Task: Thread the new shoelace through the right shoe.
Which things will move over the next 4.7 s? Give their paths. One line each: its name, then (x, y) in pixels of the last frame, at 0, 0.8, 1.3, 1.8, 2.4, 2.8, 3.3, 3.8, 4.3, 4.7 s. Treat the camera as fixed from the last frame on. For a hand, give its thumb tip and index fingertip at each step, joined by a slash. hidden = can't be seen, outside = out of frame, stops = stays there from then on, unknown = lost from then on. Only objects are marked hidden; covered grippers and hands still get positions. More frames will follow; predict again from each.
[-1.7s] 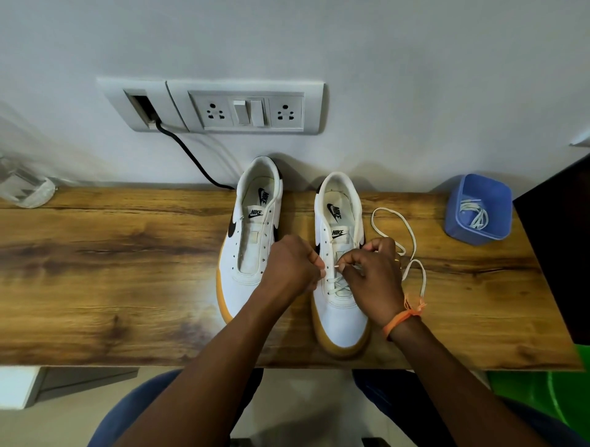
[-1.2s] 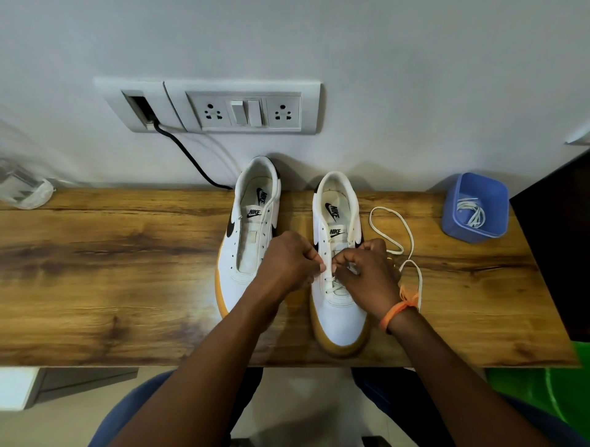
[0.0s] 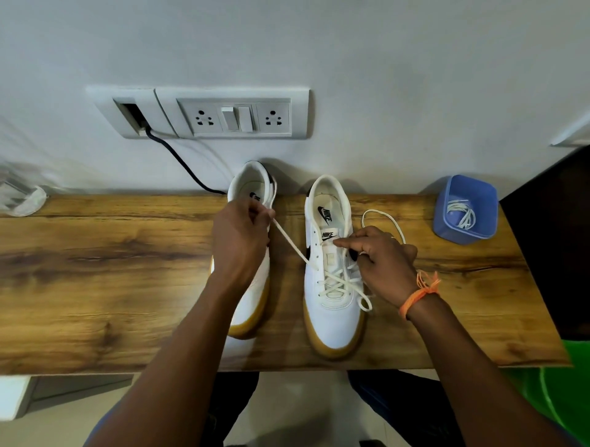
white shoelace: (334, 278) (335, 277) (334, 277) (332, 276) (332, 275) (331, 275) (350, 265) (338, 276) (335, 275) (332, 272)
left hand: (269, 206)/(269, 217) (267, 216)/(266, 215) (314, 273)/(313, 267) (276, 216)/(279, 210) (292, 285)/(296, 282) (278, 260)/(287, 261) (338, 252)/(347, 246) (363, 315)/(374, 321) (342, 217)/(354, 222) (314, 230)/(317, 232)
right hand: (361, 254)/(331, 240) (360, 252)/(334, 240) (361, 252)/(334, 240) (362, 252)/(337, 246) (351, 257)/(363, 273) (345, 261)/(351, 246) (361, 258)/(362, 245) (407, 199)/(395, 195) (362, 258)/(356, 265) (378, 256)/(368, 268)

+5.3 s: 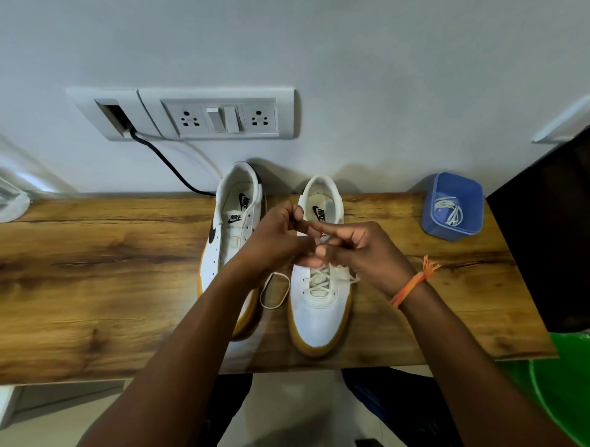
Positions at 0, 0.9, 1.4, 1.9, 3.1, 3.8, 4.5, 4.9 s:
white shoelace: (320, 277) (312, 277) (310, 278) (311, 279) (316, 266) (319, 269) (317, 270) (313, 266)
left hand: (315, 245)/(303, 223) (301, 266)/(299, 262) (302, 265)/(297, 262) (300, 252)/(299, 255) (251, 183)/(260, 196) (308, 251)/(299, 254) (308, 261)/(293, 239) (304, 213)/(301, 204)
right hand: (320, 250)/(314, 222) (322, 255)/(326, 254) (317, 258)/(322, 259) (312, 256)/(312, 255) (351, 247)/(323, 233) (345, 244)/(322, 235) (341, 247)/(325, 235) (334, 244)/(316, 227)

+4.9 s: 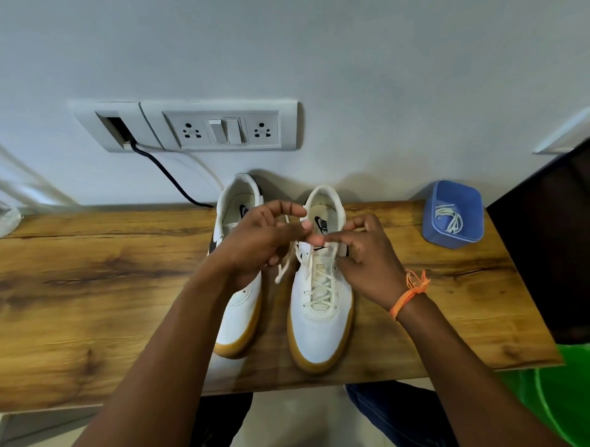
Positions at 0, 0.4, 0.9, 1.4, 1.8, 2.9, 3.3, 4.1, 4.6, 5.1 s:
white shoelace: (319, 280) (318, 274) (321, 275) (322, 283) (320, 277) (321, 285) (324, 286) (328, 288) (328, 288) (326, 283)
left hand: (309, 226)/(305, 217) (317, 231)/(325, 218) (286, 281)/(283, 282) (338, 251)/(335, 249) (280, 270)/(276, 269) (326, 247)/(328, 249) (312, 258)/(312, 262) (319, 260)/(327, 257) (325, 263)/(332, 258) (331, 271)/(324, 265)
right hand: (339, 257)/(321, 239) (320, 231)/(313, 224) (380, 217)/(377, 216) (333, 238)/(332, 238) (353, 250)/(352, 249) (338, 245)/(339, 246) (343, 259)/(344, 262) (342, 270)/(343, 267) (337, 272)/(341, 268) (419, 243)/(424, 253)

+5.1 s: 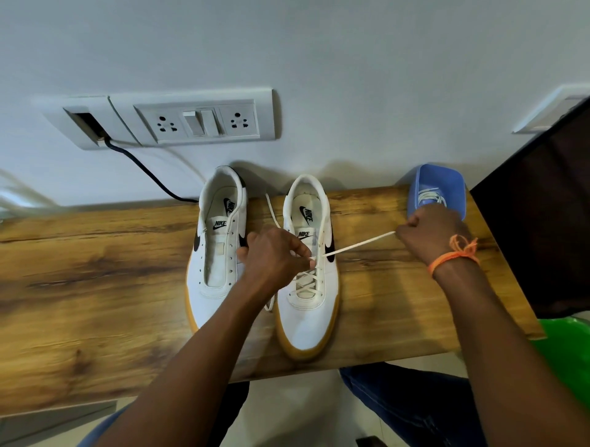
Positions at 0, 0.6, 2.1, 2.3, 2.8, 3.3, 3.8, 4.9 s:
white shoelace: (312, 272) (306, 273) (309, 268) (309, 268) (309, 269) (304, 271) (317, 255) (307, 261)
left hand: (315, 259)/(308, 254) (273, 236)/(304, 228) (297, 239)/(303, 233) (298, 239)/(303, 229) (293, 259)/(286, 247) (309, 212)/(305, 219) (325, 243)/(327, 231) (308, 214)/(304, 212)
right hand: (401, 227)/(407, 237) (330, 259)/(336, 265) (379, 230)/(385, 241) (351, 236)/(355, 235) (328, 256)/(333, 259) (298, 237)/(293, 238) (384, 182)/(369, 193) (324, 208)/(314, 225)

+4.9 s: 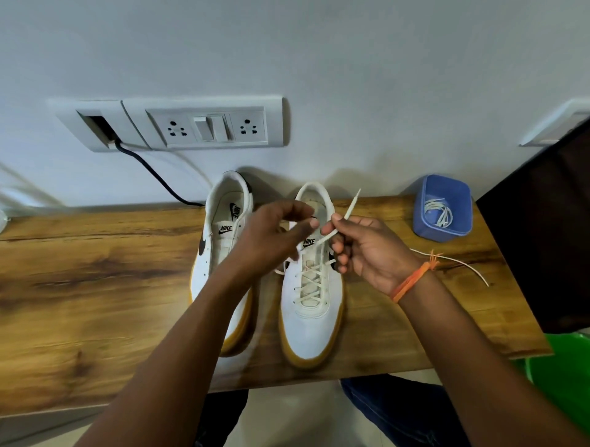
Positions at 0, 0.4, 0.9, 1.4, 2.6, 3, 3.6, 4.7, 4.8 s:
white shoelace: (313, 269) (313, 271) (312, 277) stops
left hand: (315, 221)/(311, 219) (300, 233)/(299, 243) (319, 233)/(323, 232) (314, 230)/(314, 236) (312, 245)/(315, 248) (314, 246)/(317, 249) (312, 247)/(314, 256) (313, 243)/(314, 249) (315, 244)/(316, 251)
right hand: (331, 216)/(320, 232) (334, 226)/(330, 233) (323, 228)/(324, 231) (334, 224)/(329, 228) (343, 251)/(324, 241) (343, 252)/(325, 241) (339, 259)/(325, 228) (346, 254)/(324, 241) (344, 257)/(327, 244)

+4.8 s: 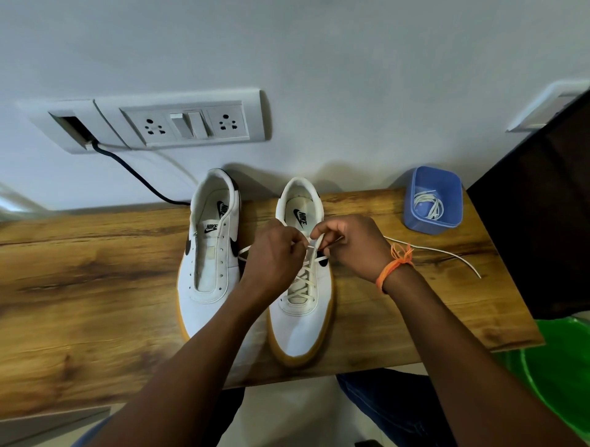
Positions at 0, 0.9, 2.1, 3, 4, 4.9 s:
white shoelace: (303, 274) (306, 275) (301, 272) (300, 273) (336, 256) (348, 253)
left hand: (301, 240)/(303, 246) (306, 244)/(313, 244) (270, 231)/(293, 230) (272, 231)/(293, 231) (323, 268)/(327, 253) (353, 258)/(350, 275)
right hand: (330, 251)/(312, 239) (318, 254)/(315, 219) (327, 244)/(329, 247) (322, 245)/(327, 241) (346, 253)/(348, 259) (365, 205)/(352, 197)

